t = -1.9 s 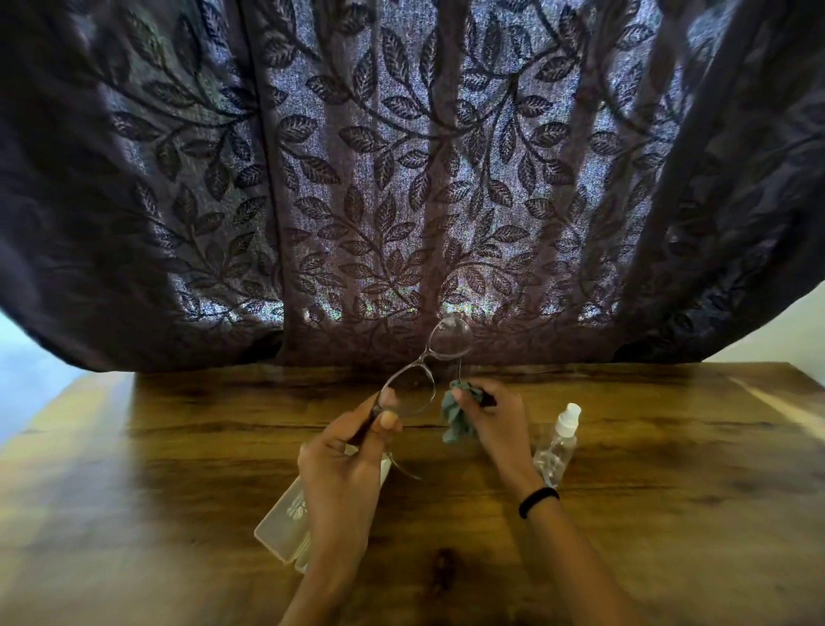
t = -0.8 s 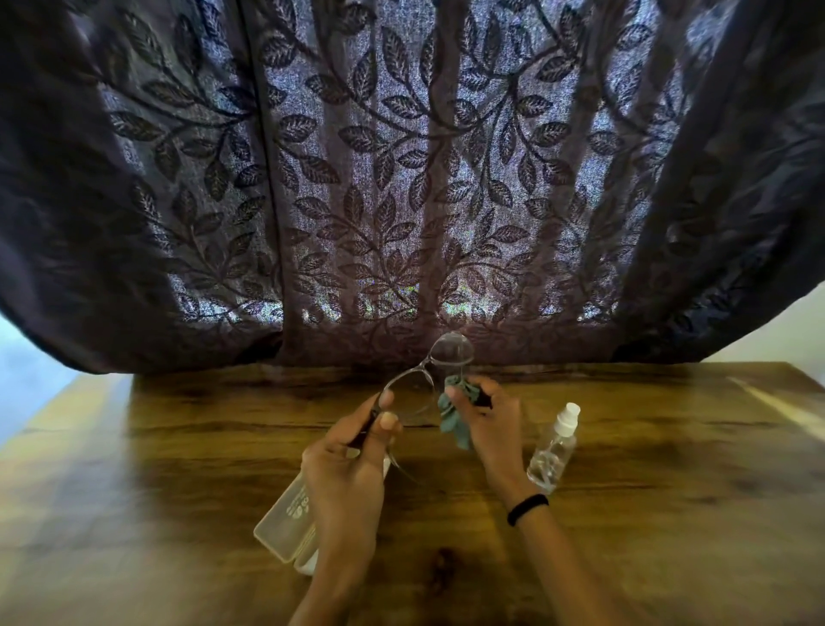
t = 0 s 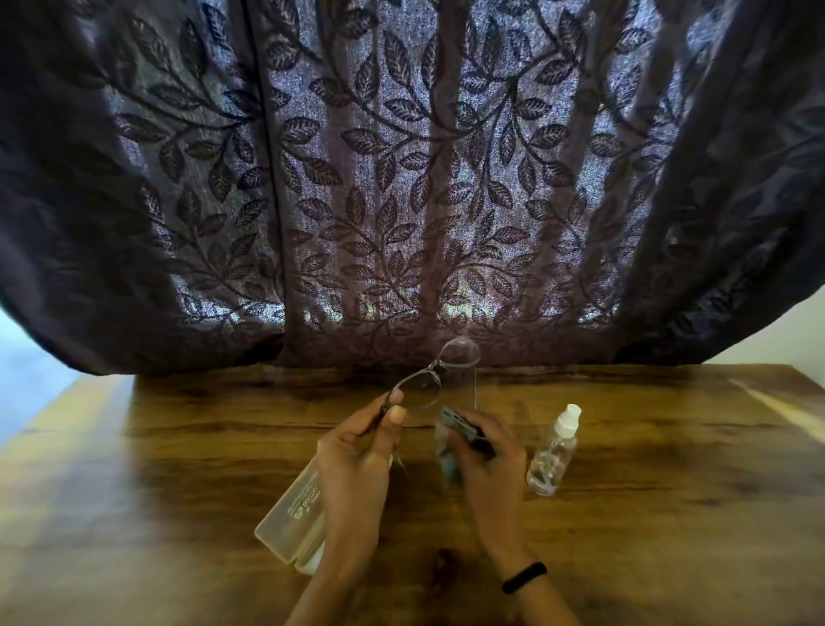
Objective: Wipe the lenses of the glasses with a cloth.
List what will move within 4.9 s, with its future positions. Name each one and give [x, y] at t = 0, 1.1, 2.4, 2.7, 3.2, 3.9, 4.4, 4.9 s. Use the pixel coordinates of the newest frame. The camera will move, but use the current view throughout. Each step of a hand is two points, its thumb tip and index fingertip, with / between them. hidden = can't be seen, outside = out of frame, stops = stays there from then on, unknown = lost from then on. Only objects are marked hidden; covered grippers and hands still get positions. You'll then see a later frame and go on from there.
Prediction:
thin-framed eyeglasses: [436, 370] [424, 366] [424, 363] [421, 365] [418, 364] [419, 358] [419, 358] [399, 350]
green cleaning cloth: [451, 441] [400, 481] [415, 425] [437, 431] [423, 419] [422, 420] [408, 437] [483, 469]
left hand: [404, 409]/[404, 389] [402, 410]/[400, 390] [404, 405]/[406, 387] [395, 407]/[394, 385] [395, 408]/[392, 391] [398, 402]/[399, 384] [387, 401]/[389, 381] [372, 392]/[370, 373]
right hand: [443, 427]/[449, 407] [397, 485]/[397, 449] [431, 408]/[402, 389] [451, 405]/[442, 394] [418, 385]/[401, 379] [432, 397]/[415, 379] [410, 416]/[399, 398] [483, 458]/[474, 429]

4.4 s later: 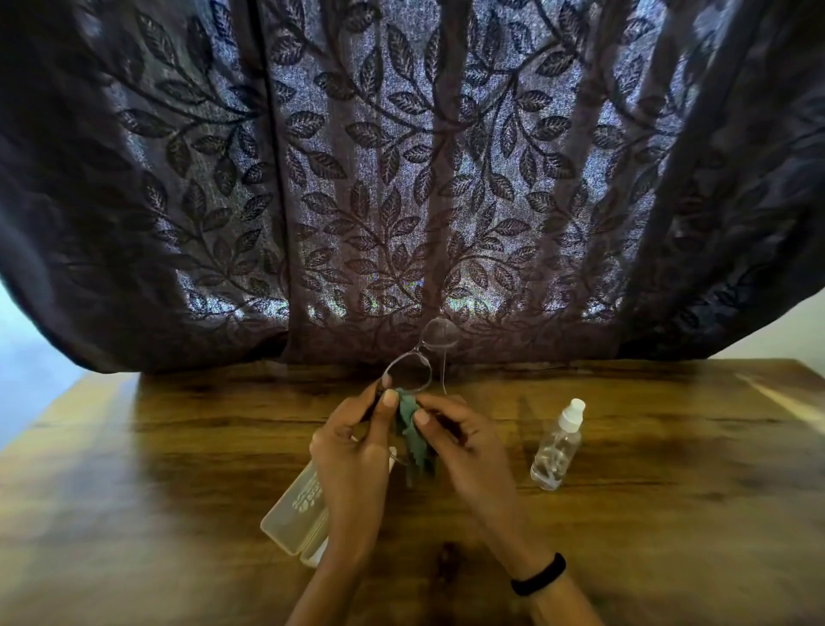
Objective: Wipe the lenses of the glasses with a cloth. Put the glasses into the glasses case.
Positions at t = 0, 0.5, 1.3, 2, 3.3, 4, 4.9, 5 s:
thin-framed eyeglasses: [423, 352] [403, 345] [439, 390] [429, 433] [429, 439] [357, 458] [357, 495] [356, 499]
green cleaning cloth: [412, 431] [487, 464] [489, 492] stops
translucent hinged glasses case: [303, 515] [303, 515] [303, 515] [303, 515] [303, 515] [303, 515] [332, 506] [335, 508]
left hand: [391, 395]/[393, 376] [376, 386]/[375, 368] [383, 420]/[393, 398] [370, 434]/[378, 394] [375, 441]/[390, 417] [309, 512]/[313, 476] [313, 547]/[319, 514] [311, 551]/[320, 521]
right hand: [414, 411]/[403, 393] [487, 452]/[478, 424] [505, 359]/[478, 383] [488, 415]/[479, 410] [482, 427]/[479, 406] [381, 404]/[374, 401] [375, 449]/[371, 441] [374, 484]/[376, 443]

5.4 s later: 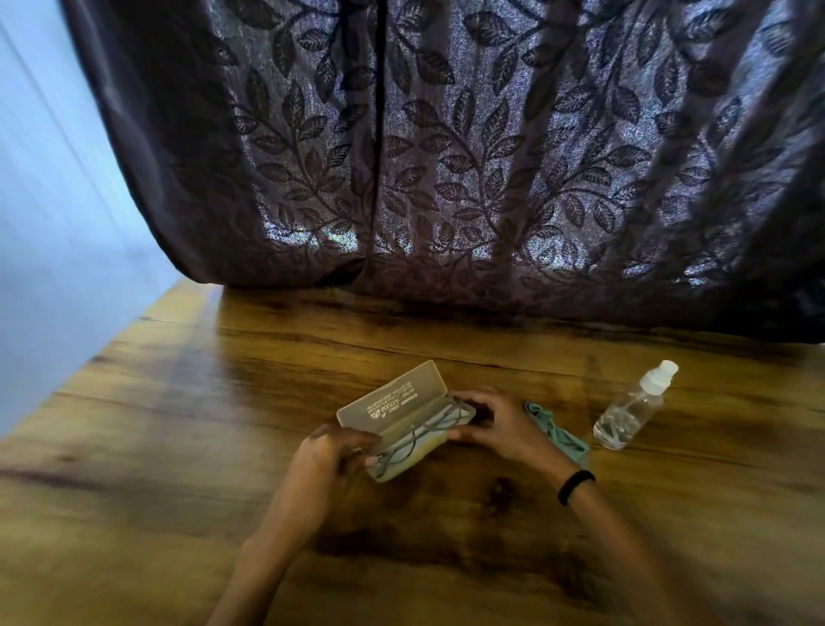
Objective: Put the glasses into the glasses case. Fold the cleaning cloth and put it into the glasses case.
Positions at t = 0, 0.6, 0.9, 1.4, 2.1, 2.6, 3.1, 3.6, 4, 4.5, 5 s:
thin-framed eyeglasses: [416, 432] [417, 429] [418, 432] [414, 406] [412, 396] [425, 398] stops
green cleaning cloth: [558, 434] [558, 434] [558, 434] [558, 434] [558, 434] [561, 437] [560, 430] [574, 424] [575, 429] [607, 417] [616, 423]
translucent hinged glasses case: [406, 421] [401, 420] [404, 423] [401, 403] stops
left hand: [372, 458]/[384, 437] [375, 453]/[383, 431] [381, 457]/[386, 429] [404, 438]/[392, 425] [408, 430]/[399, 420] [511, 420]/[510, 404] [535, 416]/[537, 406] [545, 364]/[547, 363] [546, 343]/[546, 334] [525, 408]/[524, 393] [540, 427]/[545, 416]
right hand: [443, 430]/[445, 385] [447, 401]/[443, 384] [448, 408]/[447, 380] [433, 367]/[432, 358] [487, 364]/[483, 353] [559, 446]/[567, 428] [559, 439]/[557, 433] [532, 383]/[545, 339] [536, 364]/[530, 354] [579, 349]/[572, 337] [574, 356]/[566, 335]

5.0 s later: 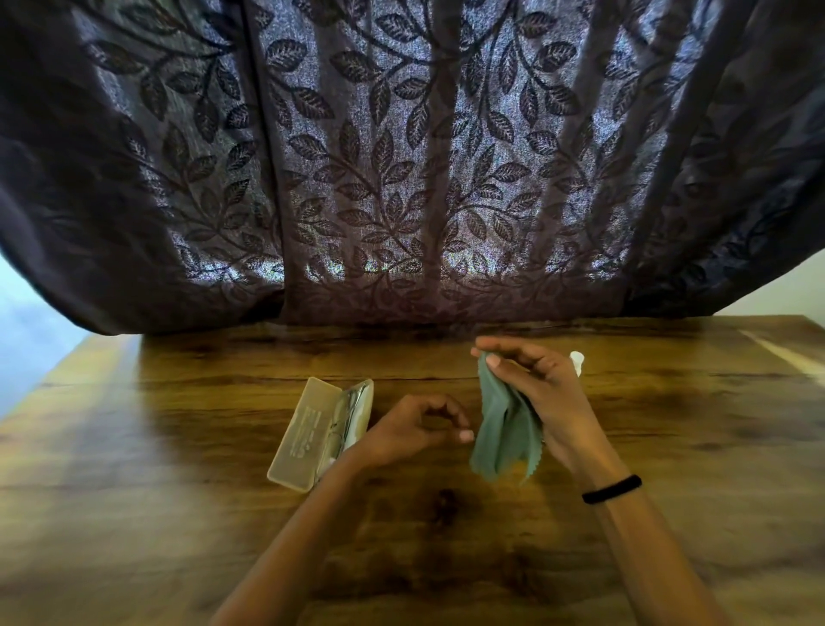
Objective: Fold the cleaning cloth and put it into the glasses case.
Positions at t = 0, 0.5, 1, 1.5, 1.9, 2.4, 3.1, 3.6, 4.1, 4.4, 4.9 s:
green cleaning cloth: [505, 423] [493, 425] [489, 417] [457, 332] [444, 433] [441, 417] [440, 404] [442, 403] [439, 413] [441, 426] [439, 431]
left hand: [471, 433]/[474, 422] [472, 423]/[483, 413] [419, 397]/[421, 396] [401, 325]/[404, 318] [410, 481]/[417, 477] [405, 400]/[405, 397] [409, 394]/[395, 377] [407, 429]/[414, 421] [404, 450]/[417, 426] [409, 453]/[419, 431] [395, 401]/[408, 391]
right hand: [487, 361]/[479, 341] [484, 361]/[478, 342] [510, 358]/[506, 337] [509, 330]/[507, 323] [495, 464]/[492, 458] [480, 407]/[475, 408] [482, 397]/[474, 381] [471, 427]/[462, 416] [479, 441]/[465, 432] [480, 455]/[463, 443] [469, 404]/[460, 401]

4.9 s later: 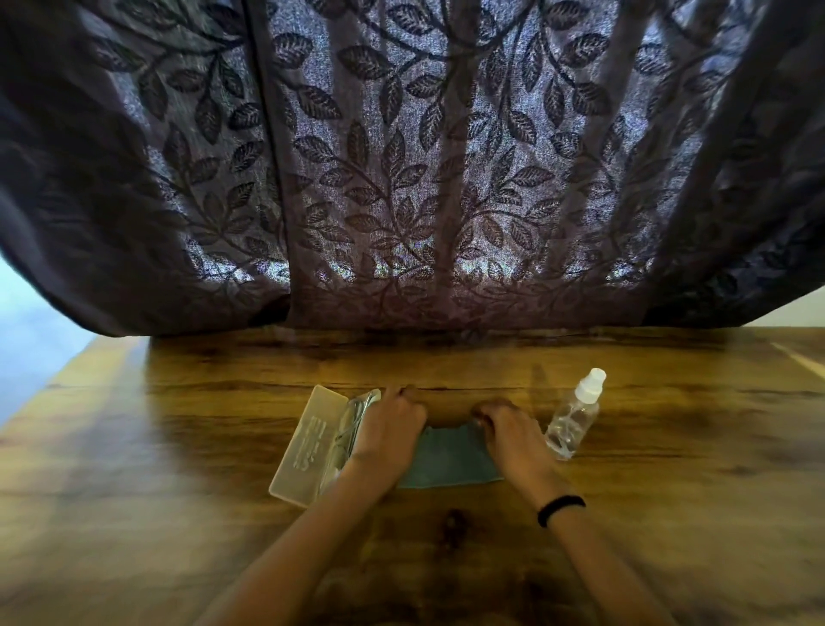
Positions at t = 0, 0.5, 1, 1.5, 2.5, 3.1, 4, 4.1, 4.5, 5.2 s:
green cleaning cloth: [449, 456] [448, 457] [448, 456] [444, 457] [452, 446] [451, 436] [419, 437] [415, 438] [425, 430] [416, 436]
left hand: [403, 413]/[416, 403] [413, 420]/[411, 408] [418, 420]/[412, 401] [406, 422]/[398, 413] [421, 457]/[422, 432] [408, 416]/[419, 397] [399, 409]/[410, 381] [396, 409]/[405, 389] [432, 443]/[427, 409] [395, 409]/[401, 395]
right hand: [481, 418]/[471, 414] [477, 414]/[479, 415] [487, 414]/[486, 412] [484, 431]/[481, 427] [488, 449]/[480, 443] [483, 413]/[477, 411] [405, 408]/[422, 407] [401, 407]/[404, 409] [440, 411]/[432, 407] [429, 428]/[441, 430]

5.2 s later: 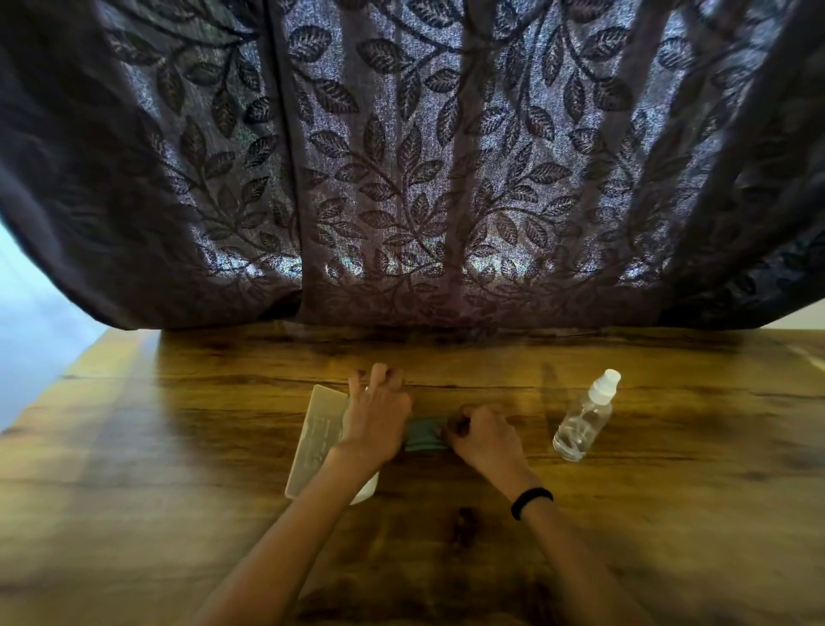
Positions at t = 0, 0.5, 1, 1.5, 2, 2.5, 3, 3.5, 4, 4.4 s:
green cleaning cloth: [425, 434] [424, 403] [346, 431] [355, 435] [368, 432] [375, 431] [389, 436] hidden hidden hidden
translucent hinged glasses case: [326, 439] [326, 439] [326, 439] [326, 439] [341, 447] [357, 446] [365, 446] [370, 448] stops
left hand: [405, 406]/[411, 393] [437, 429]/[436, 374] [344, 435]/[343, 412] [306, 406]/[311, 408] [328, 419]/[337, 402] [347, 418]/[351, 406] [386, 416]/[347, 387] [403, 430]/[353, 383] [408, 440]/[360, 387] [404, 427]/[364, 397]
right hand: [438, 426]/[451, 429] [435, 389]/[441, 384] [340, 397]/[343, 397] [346, 403]/[350, 402] [365, 407]/[363, 402] [386, 395]/[386, 396] [395, 428]/[397, 414] [399, 435]/[400, 416] [405, 431]/[400, 419] [388, 448]/[397, 414]

